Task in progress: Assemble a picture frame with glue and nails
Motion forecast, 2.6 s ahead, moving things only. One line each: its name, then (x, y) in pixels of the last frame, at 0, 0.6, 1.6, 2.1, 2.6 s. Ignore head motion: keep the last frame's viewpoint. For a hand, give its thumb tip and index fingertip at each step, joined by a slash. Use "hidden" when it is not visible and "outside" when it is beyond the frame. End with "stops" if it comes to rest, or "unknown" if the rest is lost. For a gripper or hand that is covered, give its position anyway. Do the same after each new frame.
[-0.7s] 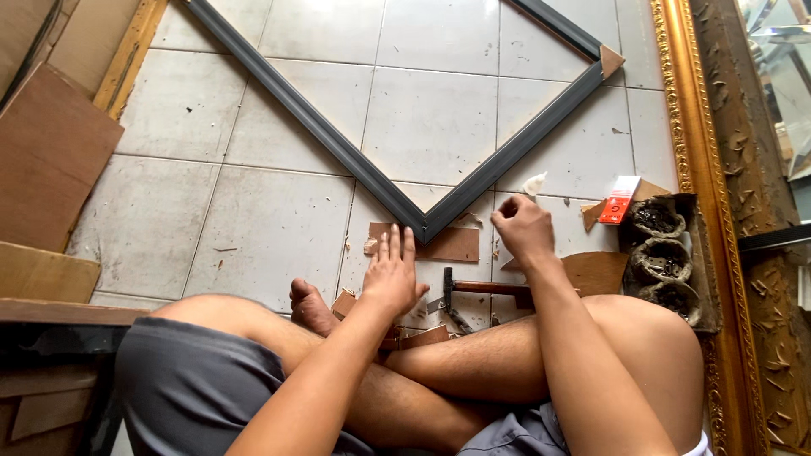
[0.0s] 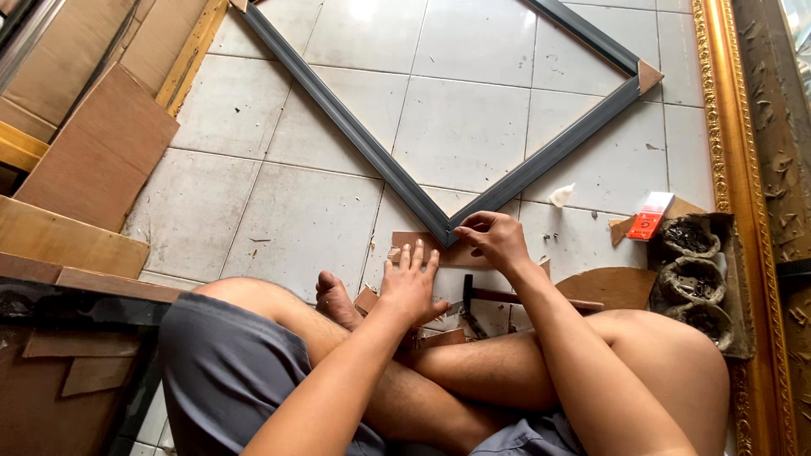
small hammer with wooden handle: (512, 298) (512, 298) (515, 294) (486, 247) (487, 253)
left hand: (450, 305)/(436, 253) (440, 284)/(433, 235) (436, 278)/(432, 232) (429, 277)/(431, 232) (430, 296)/(429, 249)
right hand: (457, 231)/(459, 226) (453, 240)/(448, 205) (483, 298)/(482, 285) (470, 241)/(465, 212) (468, 245)/(461, 219)

